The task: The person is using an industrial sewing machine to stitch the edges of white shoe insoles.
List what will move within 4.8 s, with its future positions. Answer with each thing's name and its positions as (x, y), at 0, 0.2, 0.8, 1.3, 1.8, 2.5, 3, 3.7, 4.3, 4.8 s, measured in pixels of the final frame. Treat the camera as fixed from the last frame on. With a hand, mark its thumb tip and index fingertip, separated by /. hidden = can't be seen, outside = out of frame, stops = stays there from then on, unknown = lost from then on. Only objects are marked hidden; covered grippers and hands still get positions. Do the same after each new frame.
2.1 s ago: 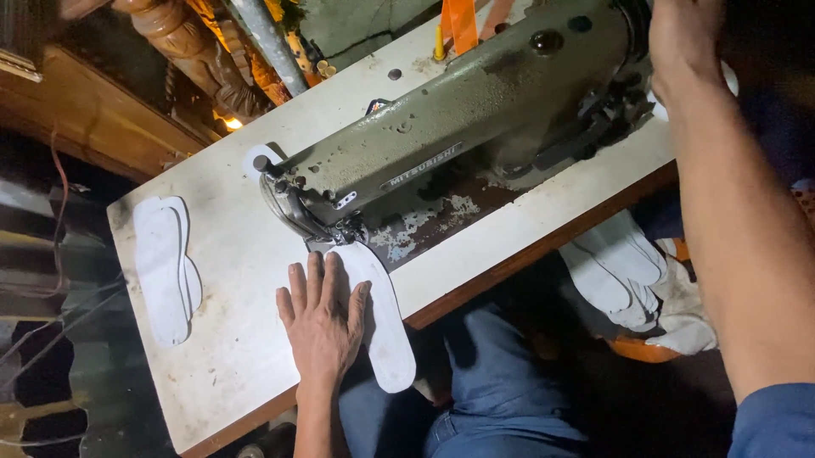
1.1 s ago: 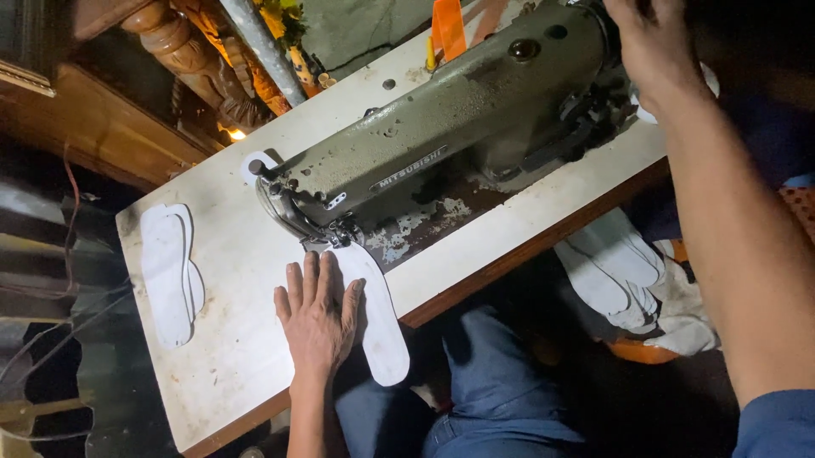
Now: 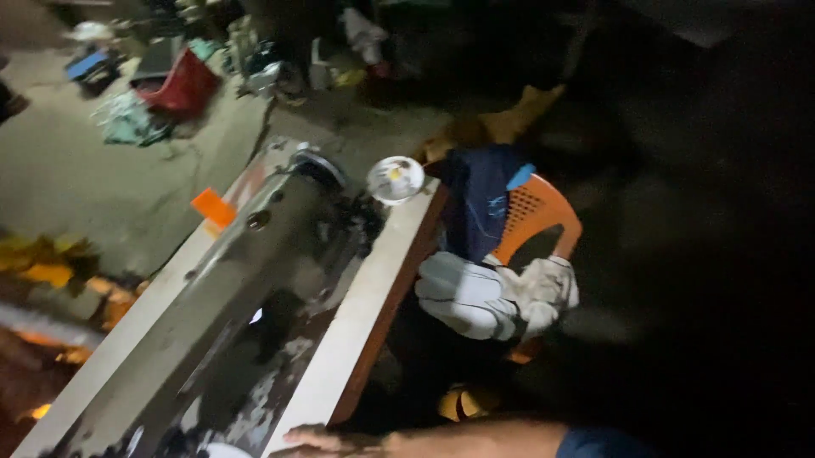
white shoe insole: (227, 452) outside outside outside outside outside outside outside outside outside
right hand: outside/(285, 436) outside/(287, 440) outside outside outside outside outside outside outside outside

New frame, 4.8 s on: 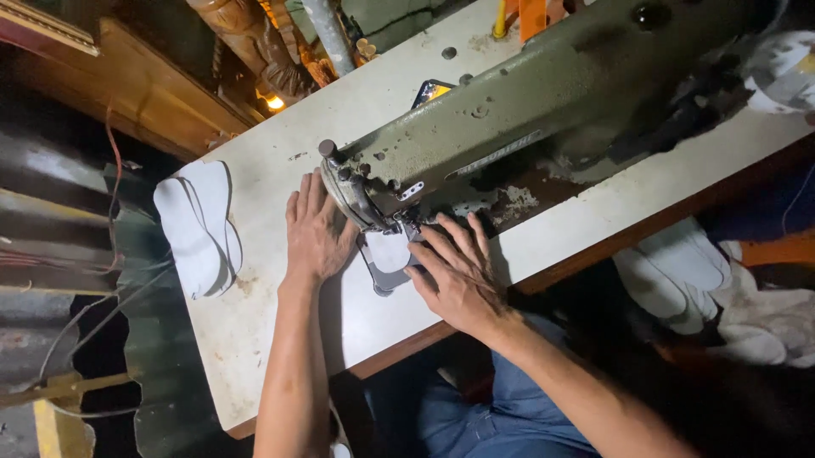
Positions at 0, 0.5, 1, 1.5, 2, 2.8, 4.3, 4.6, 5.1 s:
white shoe insole: (371, 219) (367, 207) (353, 209) (341, 244) (353, 282) (424, 293) (420, 275) stops
left hand: (358, 213)/(340, 179) (350, 194)/(334, 160) (334, 202)/(311, 180) (321, 252)/(293, 241) (347, 325)/(303, 298) (453, 355)/(453, 339) (461, 334)/(427, 294) (459, 329)/(427, 289) (451, 321)/(401, 278)
right hand: (406, 268)/(411, 248) (409, 262)/(410, 241) (406, 269)/(410, 238) (413, 273)/(419, 233) (414, 276)/(421, 225) (429, 260)/(419, 235) (435, 279)/(425, 256) (646, 155)/(619, 118) outside

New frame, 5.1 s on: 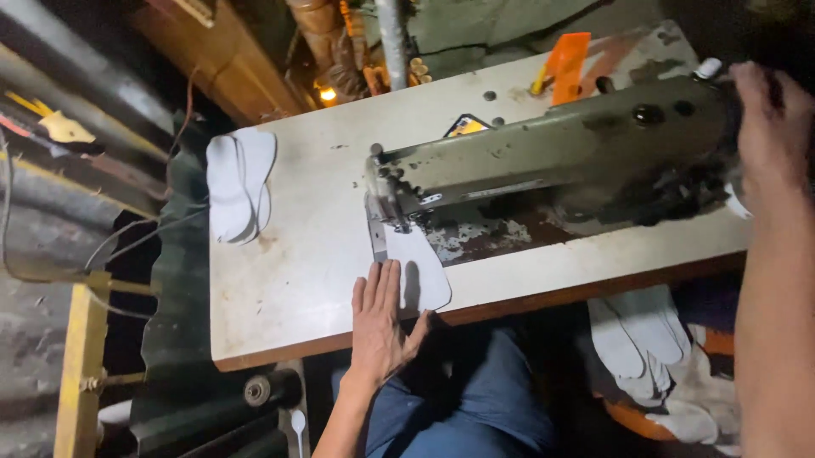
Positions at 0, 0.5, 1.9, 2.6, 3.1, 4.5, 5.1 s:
white shoe insole: (413, 261) (411, 253) (404, 221) (403, 209) (405, 198) (405, 174) (350, 175)
left hand: (428, 311)/(397, 264) (438, 297)/(385, 249) (411, 264)/(382, 210) (406, 253)/(393, 203) (395, 245)/(376, 230) (410, 239)/(403, 215) (366, 224)/(346, 189)
right hand: (749, 68)/(733, 75) (687, 195)/(707, 158) (424, 272)/(427, 245) (423, 256)/(426, 234) (423, 255)/(430, 233) (649, 354)/(680, 348) (644, 391)/(652, 387)

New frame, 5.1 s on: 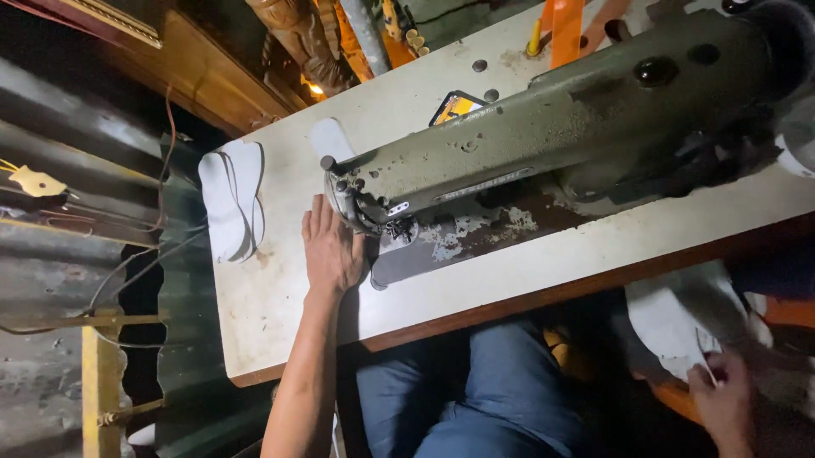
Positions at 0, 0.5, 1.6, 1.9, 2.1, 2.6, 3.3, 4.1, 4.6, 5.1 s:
white shoe insole: (340, 178) (346, 187) (237, 201) stops
white shoe insole: (669, 328) (509, 357) (420, 315) (415, 308) (413, 309) (406, 308) stops
sewing machine handwheel: (783, 45) (783, 45) (783, 45) (783, 45) (783, 45) (783, 45) (798, 29) (787, 44) stops
left hand: (363, 226)/(339, 192) (343, 245)/(329, 224) (225, 249)/(198, 237) (388, 310)/(381, 265) (394, 301)/(387, 256) (388, 292)/(383, 252) (399, 295)/(384, 247) (400, 290)/(385, 242) stops
right hand: (696, 370)/(706, 366) (554, 392)/(566, 362) (431, 357)/(431, 368) (425, 348)/(424, 351) (420, 348)/(420, 351) (412, 350)/(407, 350) outside outside/(761, 0) outside outside

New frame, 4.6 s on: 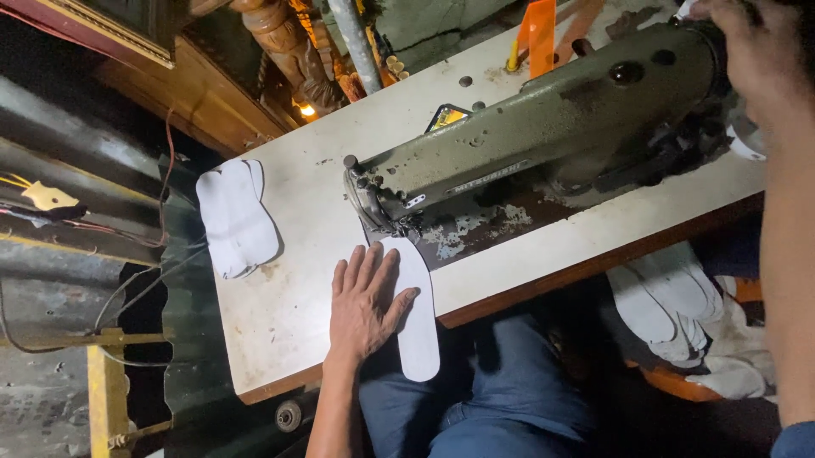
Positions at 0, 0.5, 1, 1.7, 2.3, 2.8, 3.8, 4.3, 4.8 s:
white shoe insole: (413, 308) (413, 309) (412, 306) (402, 303) (397, 293) (393, 283) (396, 267) (398, 258) (398, 249)
left hand: (413, 294)/(395, 250) (413, 293)/(394, 250) (412, 291)/(392, 248) (399, 281)/(386, 242) (397, 266)/(380, 234) (397, 267)/(384, 236) (406, 321)/(381, 264) (410, 309)/(385, 252) (415, 296)/(383, 244)
right hand: (718, 3)/(704, 8) (754, 3)/(715, 15) (747, 0)/(728, 8) (747, 24)/(748, 14) (418, 307)/(418, 274) (415, 293)/(414, 262) (420, 290)/(414, 257) stops

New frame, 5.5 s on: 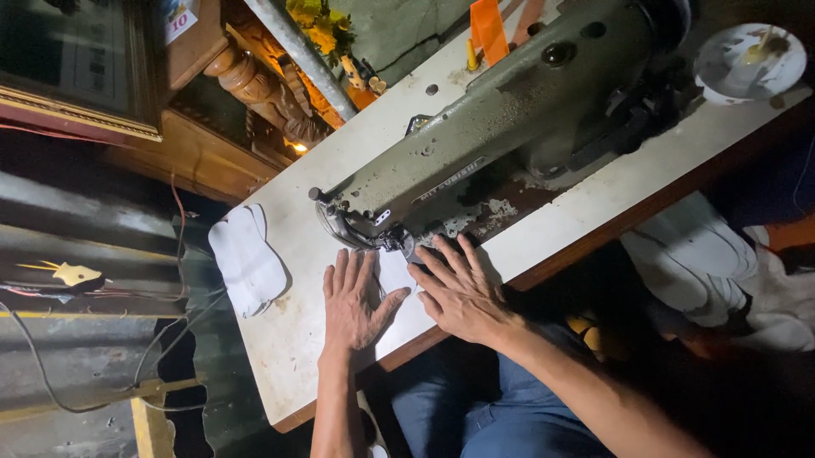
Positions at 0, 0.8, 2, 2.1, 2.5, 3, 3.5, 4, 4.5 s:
white shoe insole: (388, 251) (378, 243) (345, 244) (344, 252) (354, 287) (377, 299) (405, 303) (404, 299) (405, 296)
left hand: (409, 290)/(373, 252) (397, 277)/(368, 241) (381, 273)/(359, 251) (382, 276)/(359, 256) (390, 304)/(368, 276) (410, 322)/(383, 293) (436, 338)/(415, 306) (449, 346)/(416, 303) (448, 341)/(410, 296)

